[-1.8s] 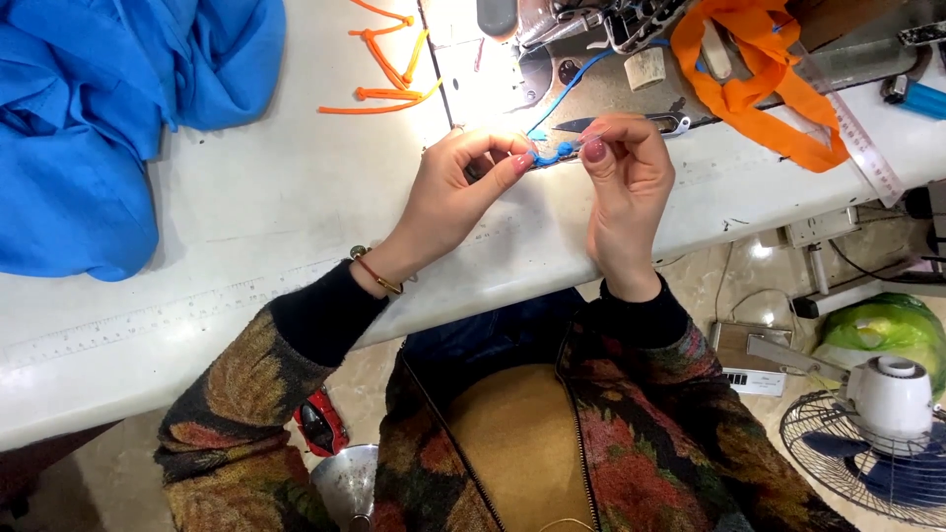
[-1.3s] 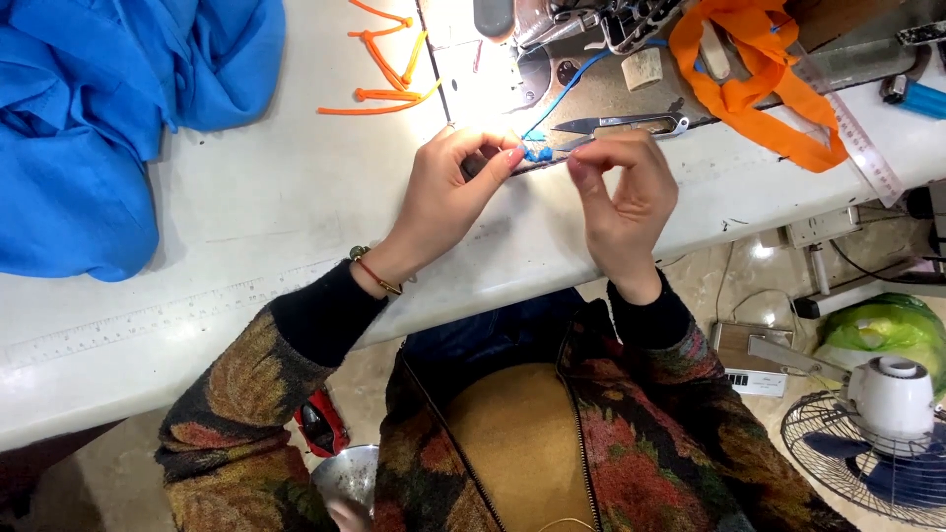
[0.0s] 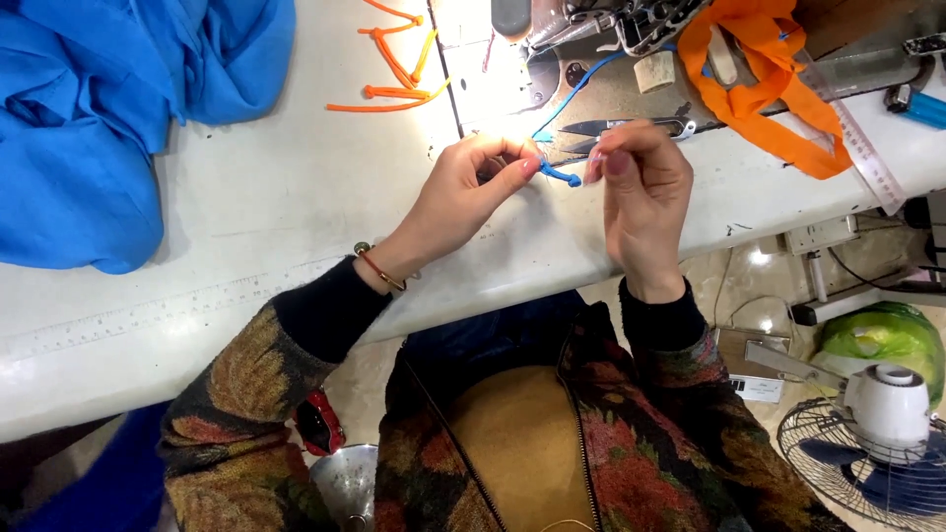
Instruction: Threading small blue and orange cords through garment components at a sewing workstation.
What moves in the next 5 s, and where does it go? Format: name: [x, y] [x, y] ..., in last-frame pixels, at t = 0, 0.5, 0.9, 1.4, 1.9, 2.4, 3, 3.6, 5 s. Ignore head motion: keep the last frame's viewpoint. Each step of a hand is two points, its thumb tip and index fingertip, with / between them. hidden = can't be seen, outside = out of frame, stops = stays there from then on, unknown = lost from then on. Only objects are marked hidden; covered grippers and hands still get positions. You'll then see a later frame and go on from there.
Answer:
short blue knotted cord: [557, 174] [556, 176] [556, 177] [554, 173] [540, 163] [550, 171] [550, 170] [556, 171] [533, 128]
needle with blue thread: [585, 154] [897, 114] [768, 132] [643, 149] [545, 163] [560, 164] [570, 161] [564, 156] [540, 239]
left hand: [537, 165]/[542, 172] [534, 162]/[539, 173] [535, 163]/[540, 173] [532, 162]/[540, 170] [539, 168]/[541, 171] [536, 163]/[539, 169] [535, 164]/[536, 172] [535, 164]/[539, 169] [505, 131]/[507, 124]
right hand: [612, 145]/[604, 147] [846, 130]/[840, 120] [945, 127]/[908, 136] [624, 150]/[629, 135] [545, 167]/[551, 164] [565, 153]/[566, 158] [579, 149]/[577, 159] [575, 144]/[573, 155] [526, 232]/[529, 227]

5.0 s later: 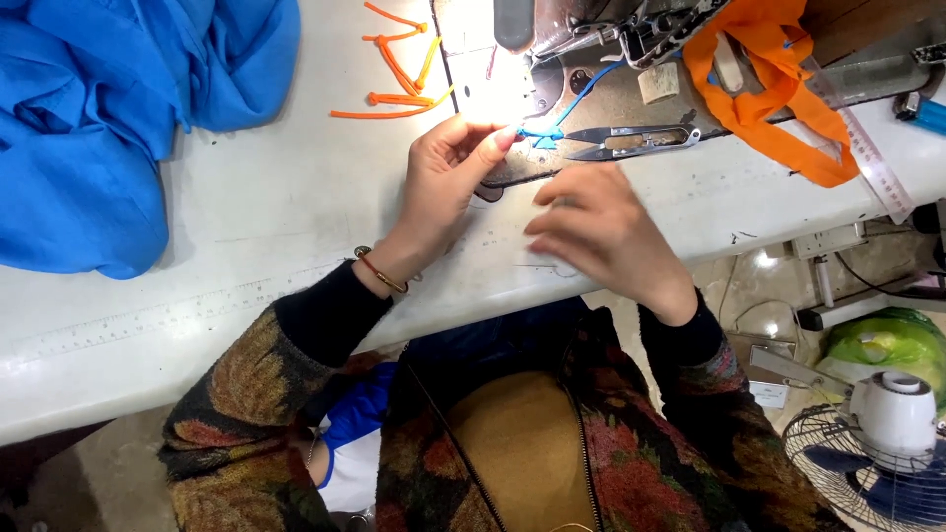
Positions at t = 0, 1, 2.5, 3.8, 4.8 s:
short blue knotted cord: [538, 133] [532, 142] [522, 143] [527, 141] [537, 168]
metal thread snips: [633, 142] [585, 164] [564, 150] [567, 145] [673, 146]
needle with blue thread: [544, 244] [571, 237] [573, 237] [573, 236] [572, 268]
left hand: [510, 136]/[511, 129] [508, 135]/[513, 133] [517, 144]/[525, 141] [514, 143]/[522, 138] [533, 159]/[538, 159]
right hand: [530, 237]/[533, 232] [573, 152]/[586, 155] [547, 165]/[577, 169] [550, 158]/[577, 165] [537, 160]/[539, 162]

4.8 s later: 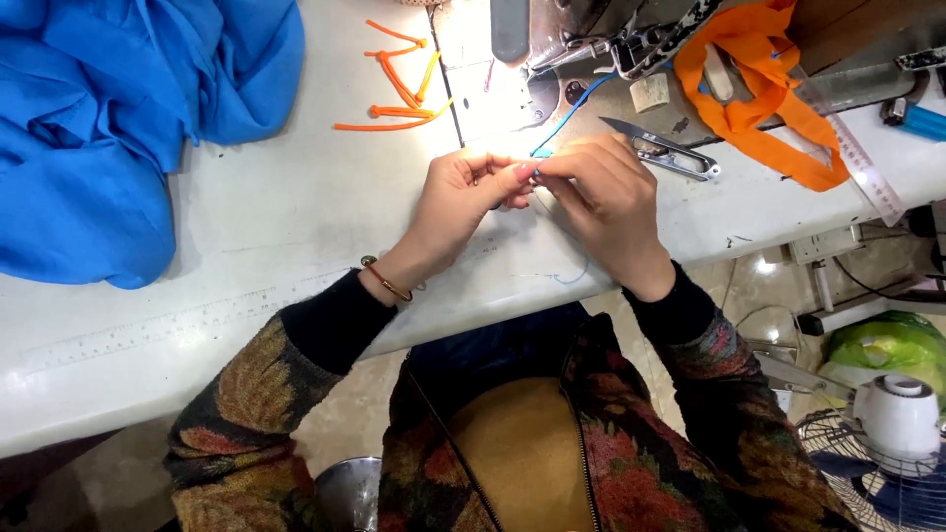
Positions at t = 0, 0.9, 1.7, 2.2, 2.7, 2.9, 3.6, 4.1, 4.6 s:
short blue knotted cord: [535, 174] [545, 181] [586, 126] hidden hidden hidden [626, 85] stops
needle with blue thread: [571, 272] [575, 240] [577, 242] [580, 243] [599, 261] [600, 262] [590, 266] [586, 265] [569, 257]
left hand: [531, 166]/[536, 167] [534, 178]/[542, 182] [524, 166]/[529, 153] [511, 160]/[526, 153] [538, 217]/[546, 176] [529, 217]/[535, 173] [566, 246]/[581, 205] [561, 240]/[566, 231] [556, 238]/[556, 236]
right hand: [535, 167]/[537, 169] [544, 177]/[544, 177] [592, 130]/[597, 123] [636, 156]/[632, 146] [598, 217]/[595, 200] [586, 232]/[592, 206] [579, 225]/[586, 229] [570, 234]/[576, 230] [562, 235]/[570, 236]

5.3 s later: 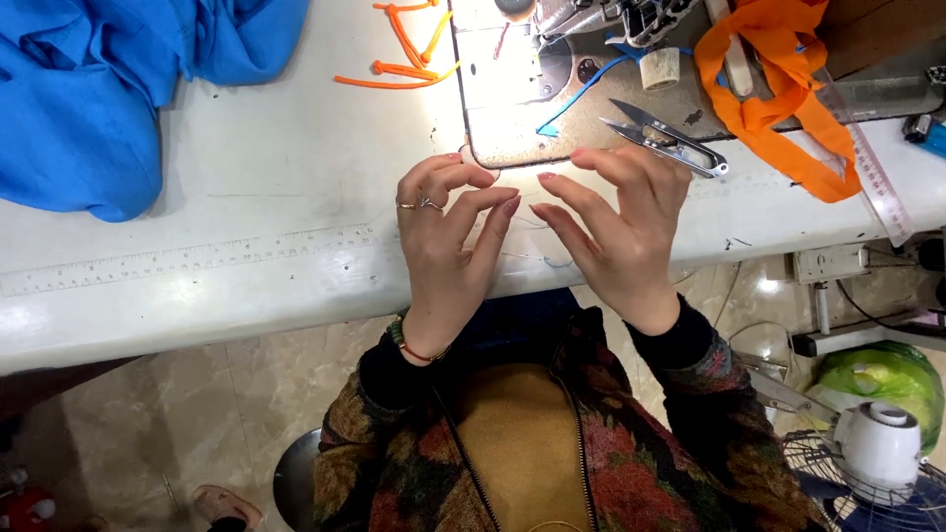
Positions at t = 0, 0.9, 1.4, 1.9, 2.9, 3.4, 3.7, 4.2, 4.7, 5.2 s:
needle with blue thread: [538, 239] [578, 247] [566, 239] [552, 233] stops
left hand: [515, 197]/[512, 193] [575, 226]/[569, 227] [551, 218]/[549, 215] [534, 215]/[531, 210] [529, 213]/[529, 209] [530, 210]/[529, 205] [528, 209]/[528, 204] [519, 206]/[521, 199] [523, 206]/[523, 201] [526, 209]/[526, 204]
right hand: [542, 195]/[544, 175] [561, 216]/[556, 218] [556, 197]/[565, 196] [536, 193]/[551, 201] [533, 194]/[556, 207] [531, 197]/[560, 208] [529, 197]/[562, 208] [526, 206]/[551, 205] [533, 196]/[552, 204] [534, 211]/[559, 213]

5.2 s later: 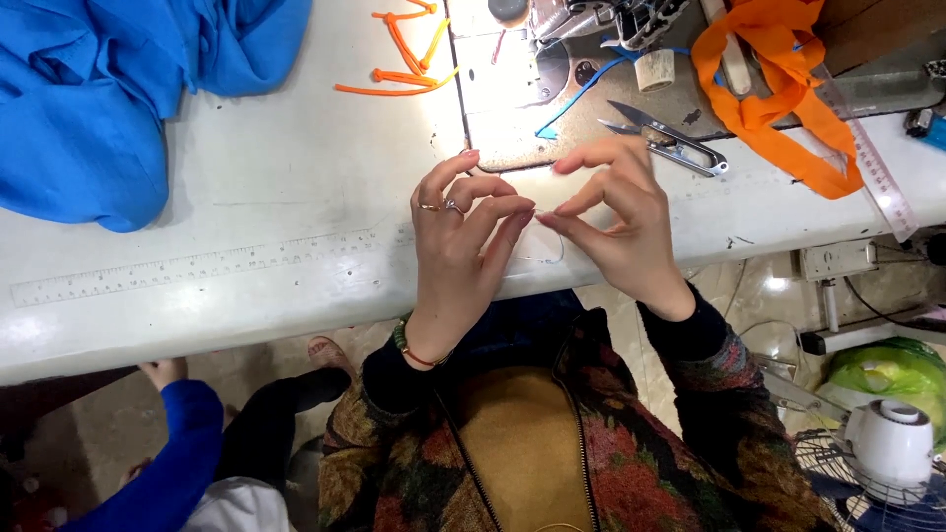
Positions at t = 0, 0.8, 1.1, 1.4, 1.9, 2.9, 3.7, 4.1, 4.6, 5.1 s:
metal thread snips: [670, 140] [670, 140] [670, 140] [670, 140] [670, 140] [560, 211] [622, 160] [630, 154] stops
needle with blue thread: [553, 235] [541, 234] [547, 232] [552, 236] [549, 240] [520, 242] [539, 236] [545, 227] [553, 215] [554, 192]
left hand: [528, 211]/[528, 206] [502, 198]/[503, 201] [517, 202]/[506, 156] [545, 210]/[551, 201] [519, 197]/[523, 189] [506, 210]/[508, 201] [508, 213]/[510, 205] [569, 242]/[571, 225] [430, 214]/[437, 213] [403, 34]/outside
right hand: [535, 213]/[561, 214] [593, 180]/[641, 165] [576, 184]/[624, 169] [550, 192]/[593, 175] [562, 197]/[550, 161] [538, 225]/[543, 214] [590, 168]/[609, 158] [572, 262]/[531, 190] [690, 182]/[688, 190] [656, 173]/[658, 178]

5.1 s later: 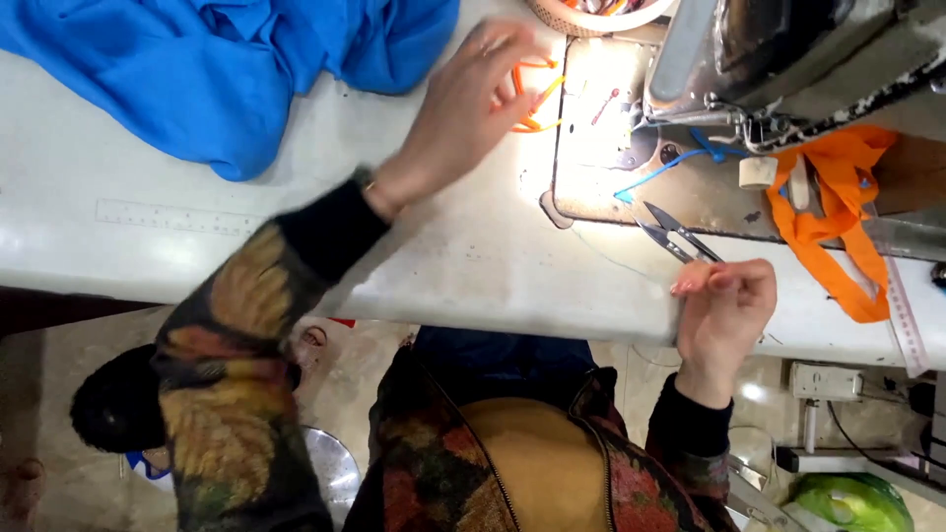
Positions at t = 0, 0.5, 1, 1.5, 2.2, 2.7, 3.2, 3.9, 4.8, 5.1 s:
needle with blue thread: [621, 263] [605, 253] [613, 256] [631, 251] [602, 241] stops
long blue cord: [661, 170] [661, 170] [661, 170] [661, 170] [657, 182] [643, 186] [636, 187] [630, 183] [624, 184] [622, 193]
pink basket of bobbins: [602, 9] outside [573, 9] [599, 38] stops
left hand: [537, 94]/[547, 65] [525, 40]/[514, 21] [515, 60]/[510, 29] [583, 70]/[569, 81] [660, 214]/[668, 197] [636, 190]/[639, 180] [640, 180]/[637, 174] [629, 165]/[632, 159] [635, 161]/[637, 174] [640, 192]/[638, 185]
right hand: [725, 275]/[721, 278] [681, 257]/[684, 265] [681, 263]/[682, 272] [691, 242]/[692, 234] [666, 194]/[674, 188] [687, 202]/[714, 172] [656, 192]/[665, 185] [650, 198]/[659, 179] [658, 195]/[660, 194] [648, 200]/[647, 198]

